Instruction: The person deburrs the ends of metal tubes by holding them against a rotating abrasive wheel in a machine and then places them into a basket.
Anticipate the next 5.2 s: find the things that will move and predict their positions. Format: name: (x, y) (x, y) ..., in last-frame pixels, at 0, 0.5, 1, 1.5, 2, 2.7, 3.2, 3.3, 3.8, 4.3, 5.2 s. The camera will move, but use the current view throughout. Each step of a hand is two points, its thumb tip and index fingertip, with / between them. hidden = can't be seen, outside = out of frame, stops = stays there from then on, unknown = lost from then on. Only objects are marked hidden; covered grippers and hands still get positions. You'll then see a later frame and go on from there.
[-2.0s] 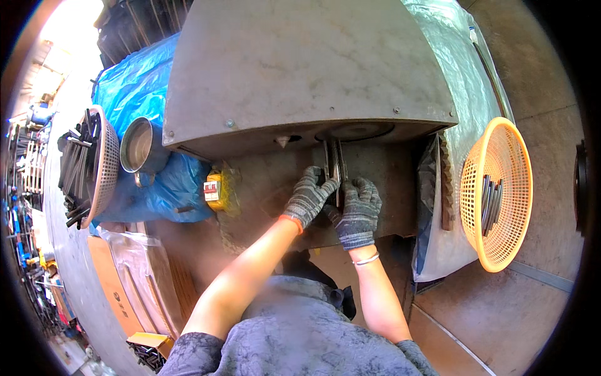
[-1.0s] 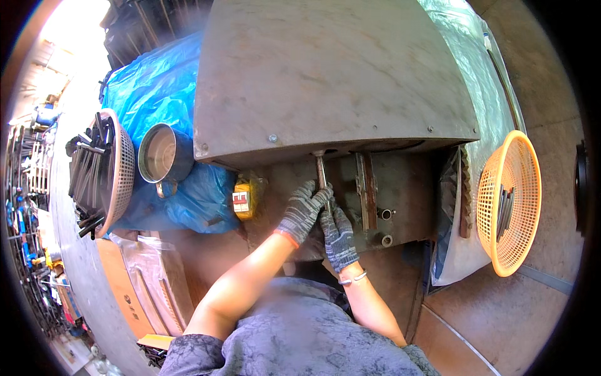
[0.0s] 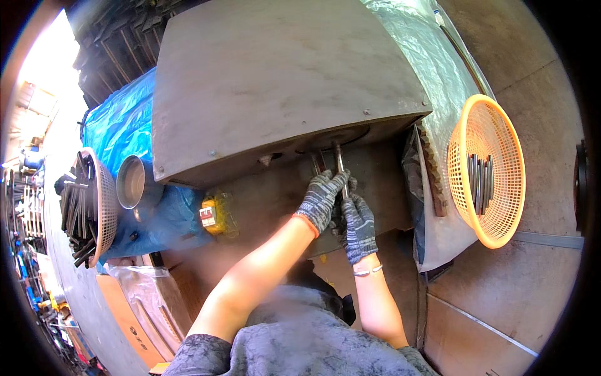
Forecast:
dark metal tube: (342, 172) (339, 165) (340, 166) (320, 181) (137, 195) (132, 175) (122, 179) (123, 178) (311, 210) (321, 177) (320, 176)
left hand: (344, 175)/(350, 177) (342, 163)/(345, 164) (344, 163)/(346, 165) (330, 198)/(320, 186) (150, 199)/(139, 186) (138, 178)/(131, 173) (130, 183)/(122, 175) (129, 181)/(121, 168) (315, 241)/(326, 219) (333, 191)/(316, 184) (335, 194)/(319, 186)
right hand: (346, 199)/(340, 197) (343, 184)/(341, 176) (348, 180)/(340, 179) (349, 219)/(347, 211) (319, 238)/(319, 230) (308, 242)/(308, 234) (306, 241)/(307, 231) (306, 239)/(307, 229) (323, 243)/(327, 231) (330, 206)/(337, 190) (334, 212)/(341, 201)

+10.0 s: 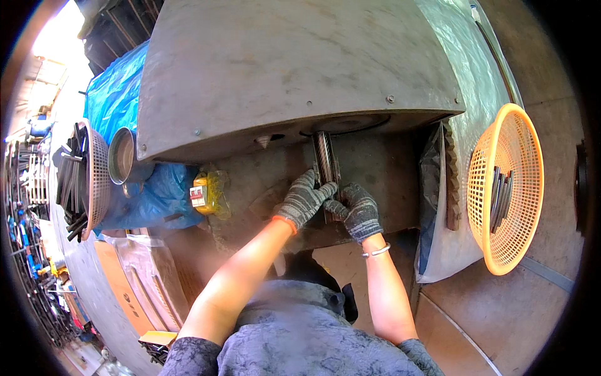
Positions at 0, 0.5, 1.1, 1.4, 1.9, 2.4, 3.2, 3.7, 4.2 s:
dark metal tube: (325, 164) (326, 164) (327, 164) (326, 164) (325, 164) (325, 164) (327, 164) (318, 171) (205, 189)
left hand: (342, 186)/(321, 174) (338, 188)/(320, 174) (339, 185)/(328, 177) (339, 185)/(327, 177) (337, 184)/(326, 175) (339, 184)/(321, 173) (340, 185)/(319, 173) (327, 179)/(310, 168) (214, 198)/(236, 182)
right hand: (328, 204)/(340, 200) (328, 204)/(338, 199) (327, 204)/(338, 200) (327, 203)/(338, 199) (327, 203)/(339, 198) (327, 204)/(338, 197) (326, 205)/(341, 200) (326, 201)/(343, 181) (220, 209)/(218, 190)

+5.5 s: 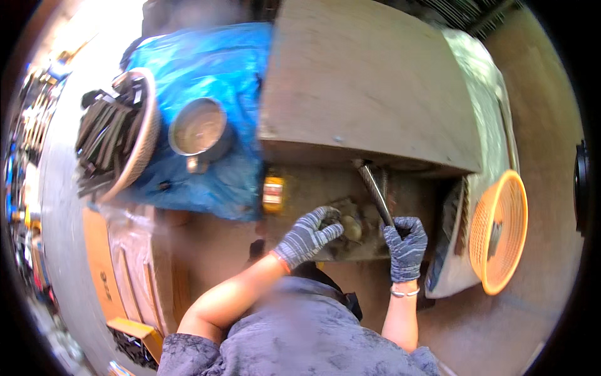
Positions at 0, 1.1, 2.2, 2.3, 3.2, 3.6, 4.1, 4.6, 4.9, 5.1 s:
left hand: (342, 228)/(340, 215) (387, 213)/(366, 202) (387, 213)/(377, 208) (390, 212)/(381, 208) (386, 214)/(372, 208) stops
right hand: (384, 228)/(393, 224) (378, 224)/(387, 216) (375, 224)/(379, 223) stops

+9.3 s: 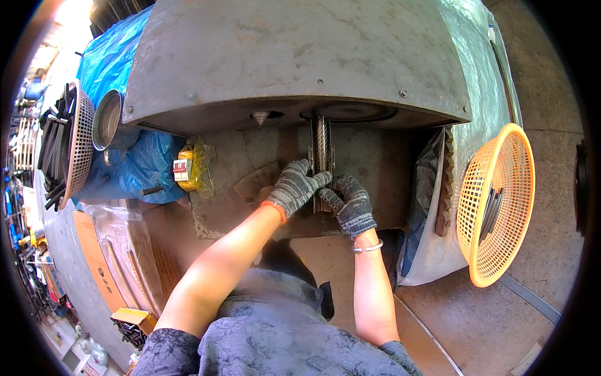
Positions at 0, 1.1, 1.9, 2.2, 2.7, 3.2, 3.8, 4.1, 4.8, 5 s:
dark metal tube: (321, 151) (321, 152) (281, 164) (271, 158) (272, 153) (338, 159) (346, 144) (346, 145) (352, 159) (348, 155)
left hand: (333, 178)/(316, 171) (331, 178)/(318, 172) (292, 173)/(298, 171) (275, 164)/(286, 165) (274, 158)/(285, 163) (339, 170)/(346, 170) (354, 146)/(357, 149) (351, 144)/(356, 146) (355, 163)/(358, 163) (354, 158)/(357, 159)
right hand: (320, 194)/(329, 189) (316, 194)/(327, 191) (283, 199)/(290, 182) (271, 190)/(275, 179) (268, 182)/(277, 170) (329, 195)/(336, 181) (343, 171)/(352, 155) (343, 172)/(347, 156) (351, 189)/(342, 190) (344, 191)/(348, 179)

